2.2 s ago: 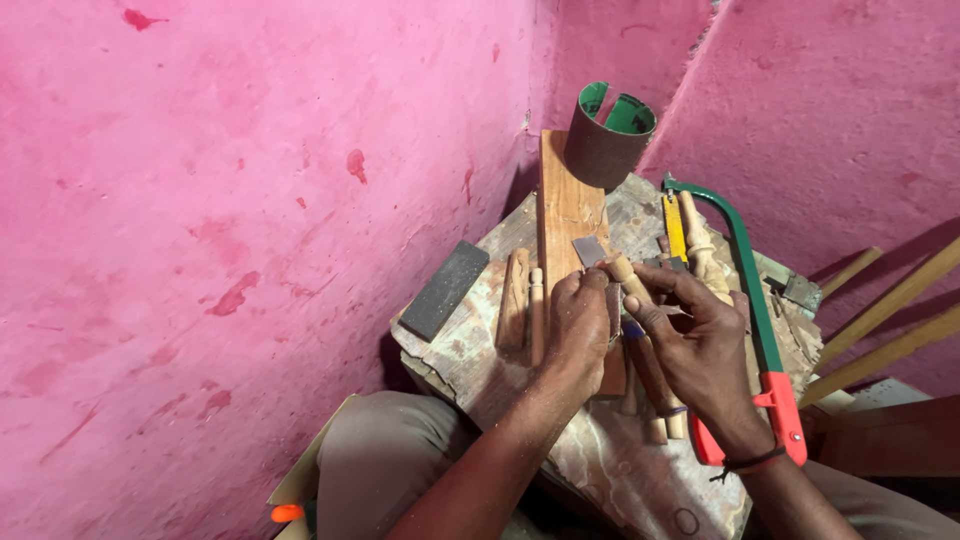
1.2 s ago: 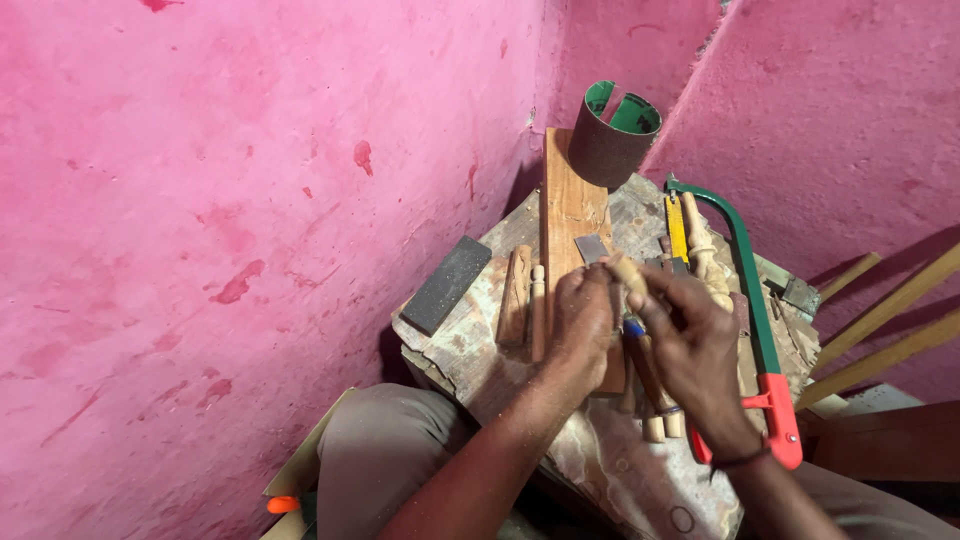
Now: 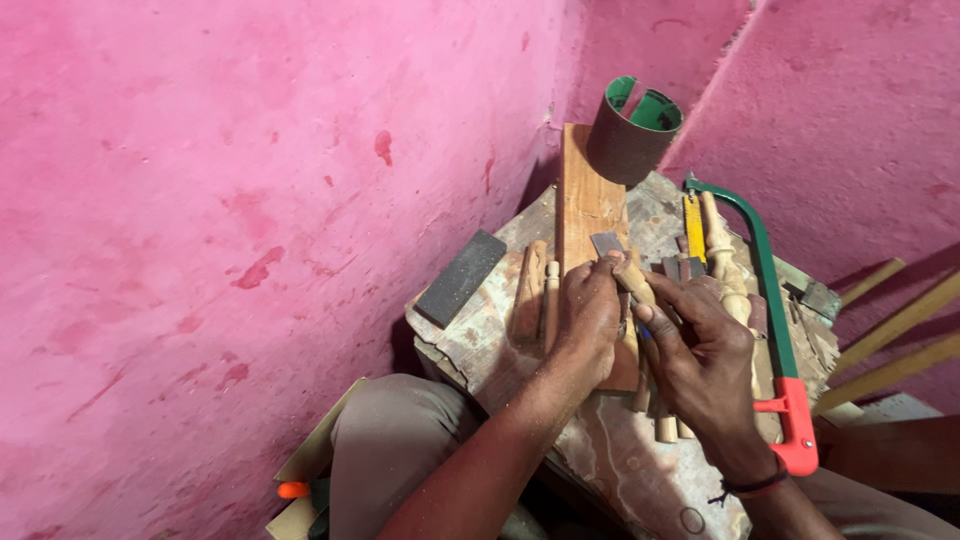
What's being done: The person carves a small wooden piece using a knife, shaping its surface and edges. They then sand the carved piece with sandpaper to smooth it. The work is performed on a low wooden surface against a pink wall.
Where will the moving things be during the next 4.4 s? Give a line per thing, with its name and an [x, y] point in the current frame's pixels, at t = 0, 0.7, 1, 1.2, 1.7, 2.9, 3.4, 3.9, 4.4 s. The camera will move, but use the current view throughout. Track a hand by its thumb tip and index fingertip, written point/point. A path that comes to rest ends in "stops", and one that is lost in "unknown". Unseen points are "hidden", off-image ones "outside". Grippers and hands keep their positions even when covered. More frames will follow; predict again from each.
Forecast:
light carved wooden dowel: [643, 294] [645, 290] [660, 284] [657, 282] [657, 286] [651, 287] [665, 277] [653, 290] [653, 291]
right hand: [644, 307]/[649, 271] [651, 303]/[650, 270] [666, 294]/[653, 261] [664, 295]/[656, 259] [664, 298]/[652, 262] [661, 296]/[653, 263] [664, 286]/[661, 259] [658, 300]/[656, 266] [654, 304]/[649, 282]

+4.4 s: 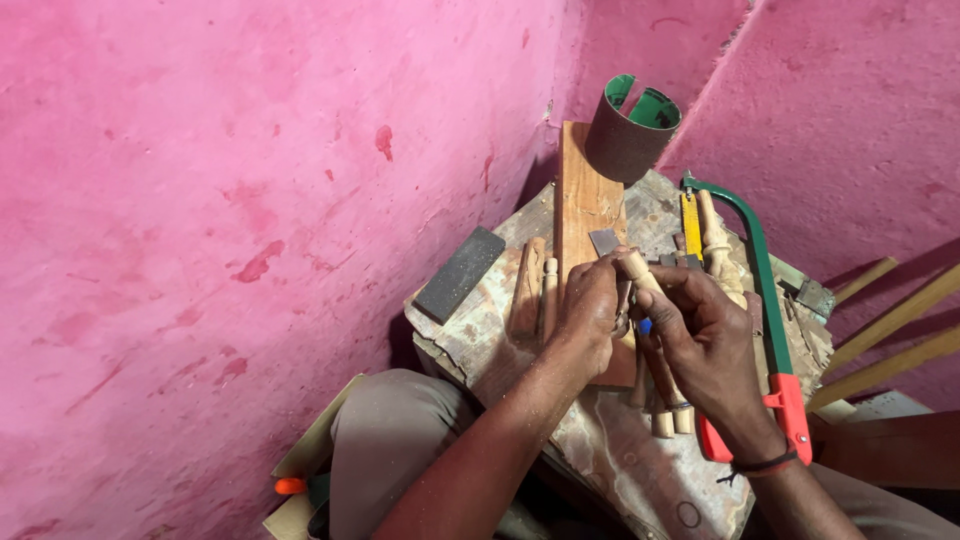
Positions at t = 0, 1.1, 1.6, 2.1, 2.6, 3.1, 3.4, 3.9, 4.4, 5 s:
light carved wooden dowel: [648, 287] [644, 293] [646, 286] [656, 281] [653, 288] [652, 288] [658, 284] [671, 278] [690, 273] [697, 304]
folded brown sandpaper piece: [624, 301] [625, 303] [624, 302] [632, 298] [631, 303] [629, 303] [630, 300] [638, 298] [656, 301] [652, 330]
left hand: [619, 250]/[639, 268] [611, 243]/[634, 262] [608, 254]/[627, 263] [617, 252]/[643, 269] [621, 254]/[643, 265] [620, 250]/[645, 260] [622, 252]/[648, 269] [632, 259]/[658, 268] [651, 260]/[666, 282] [665, 272]/[678, 281]
right hand: [649, 300]/[645, 279] [648, 303]/[649, 274] [646, 296]/[646, 275] [651, 291]/[655, 265] [653, 301]/[660, 276] [655, 299]/[663, 271] [657, 294]/[661, 268] [667, 284]/[671, 258] [684, 273]/[688, 248] [711, 276]/[707, 268]

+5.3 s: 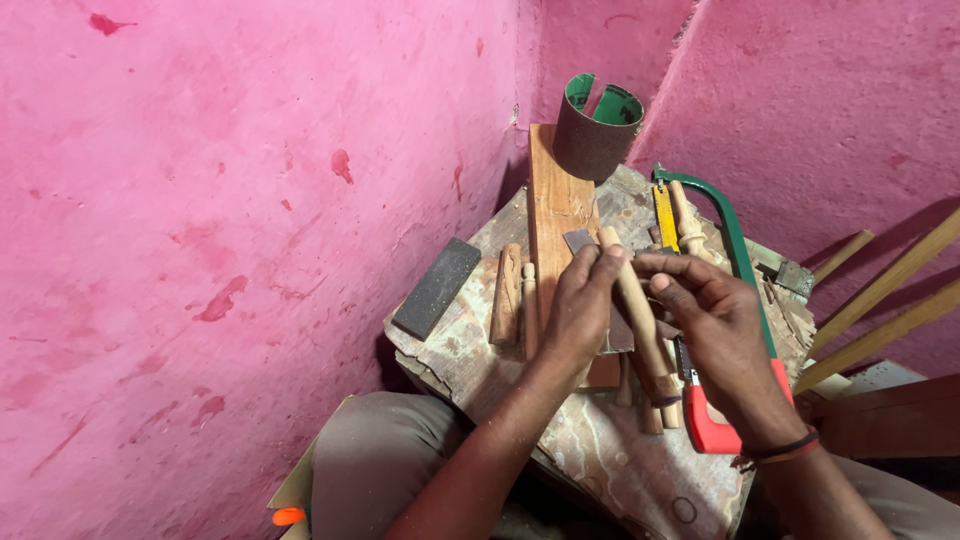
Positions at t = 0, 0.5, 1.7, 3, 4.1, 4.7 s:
light carved wooden dowel: [634, 300] [623, 305] [606, 310] [594, 238] [629, 248] [631, 244]
folded brown sandpaper piece: [618, 327] [639, 305] [723, 249] [710, 261] [682, 265] [679, 265]
left hand: [612, 248]/[626, 263] [600, 247]/[628, 264] [630, 271]/[626, 269] [634, 260]/[625, 230] [660, 278]/[649, 258] [658, 279]/[645, 272]
right hand: [657, 282]/[642, 268] [643, 297]/[627, 301] [688, 260]/[669, 263] [728, 254]/[705, 258] [695, 266]/[701, 235] [685, 260]/[684, 236]

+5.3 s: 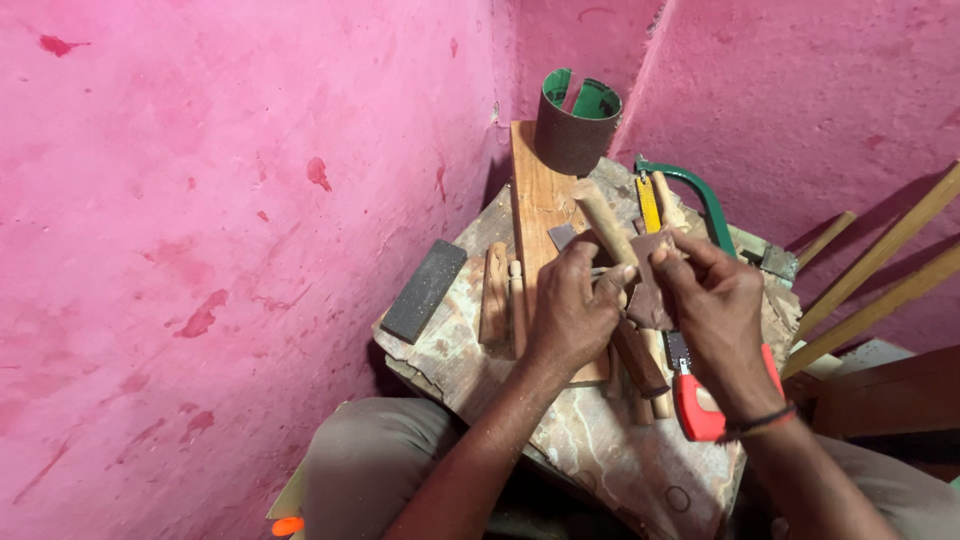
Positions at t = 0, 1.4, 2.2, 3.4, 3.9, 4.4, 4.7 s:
light carved wooden dowel: [606, 228] [614, 235] [618, 235] [600, 228] [588, 227] [583, 230] [582, 234]
folded brown sandpaper piece: [653, 260] [657, 254] [657, 255] [654, 258] [699, 252] [681, 251] [662, 245]
left hand: [629, 264]/[617, 257] [638, 268]/[623, 263] [640, 264]/[623, 259] [632, 265]/[616, 243] [618, 256]/[605, 215] [615, 259]/[603, 223] [626, 264]/[623, 230]
right hand: [662, 255]/[659, 236] [664, 253]/[663, 233] [662, 253]/[662, 229] [660, 256]/[666, 230] [697, 234]/[686, 210] [693, 250]/[666, 249] [661, 261]/[644, 266]

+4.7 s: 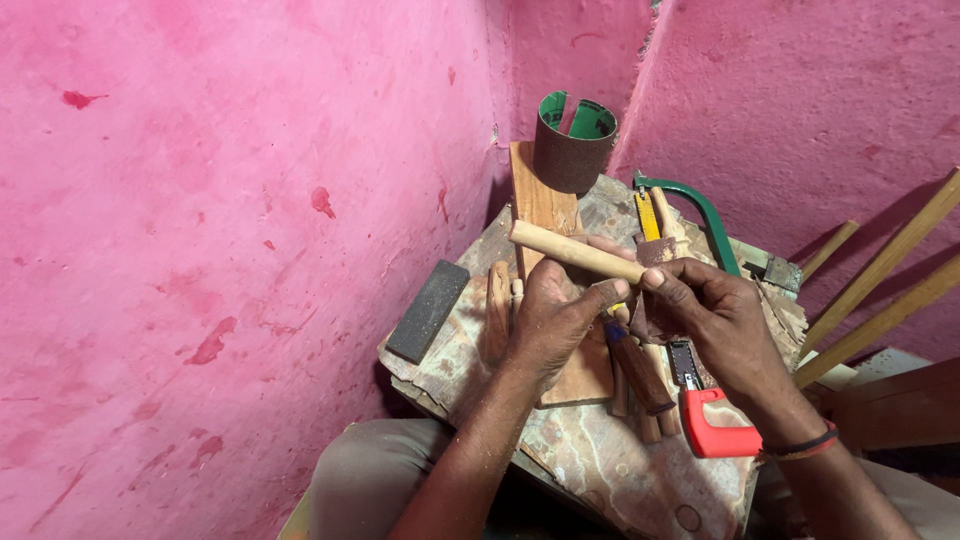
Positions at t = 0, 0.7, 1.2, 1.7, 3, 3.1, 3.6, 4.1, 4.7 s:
light carved wooden dowel: [579, 255] [612, 332] [600, 299] [594, 297] [622, 298] [617, 291] [620, 296] [624, 296] [621, 286]
folded brown sandpaper piece: [658, 264] [677, 243] [687, 284] [678, 254] [669, 301] stops
left hand: [622, 285]/[618, 251] [633, 292]/[646, 289] [617, 271]/[615, 261] [604, 263]/[600, 253] [646, 290]/[645, 266] [639, 285]/[638, 270] [643, 287]/[641, 265] stops
right hand: [658, 280]/[642, 285] [685, 273]/[670, 263] [688, 260]/[673, 235] [694, 270]/[685, 259] [670, 285]/[656, 281] [673, 282]/[666, 284] stops

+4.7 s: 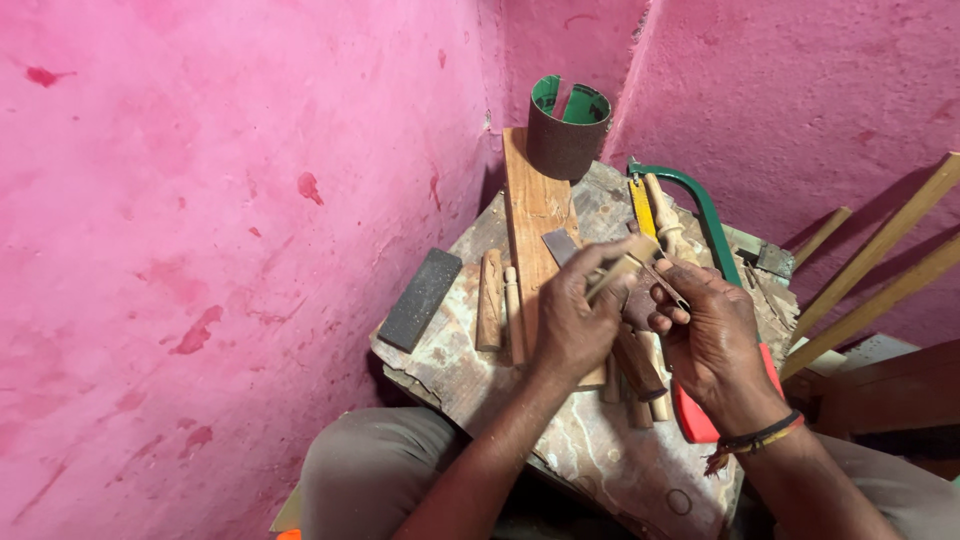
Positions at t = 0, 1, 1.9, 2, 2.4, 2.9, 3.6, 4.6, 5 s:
left hand: [632, 270]/[631, 245] [632, 272]/[629, 240] [631, 266]/[626, 238] [618, 270]/[614, 244] [619, 270]/[614, 240] [626, 264]/[619, 233] [619, 264]/[613, 233] [618, 271]/[615, 240] [628, 271]/[623, 241]
right hand: [668, 266]/[664, 269] [659, 262]/[656, 265] [659, 263]/[648, 261] [659, 267]/[649, 260] [657, 267]/[646, 256] [661, 266]/[648, 246] stops

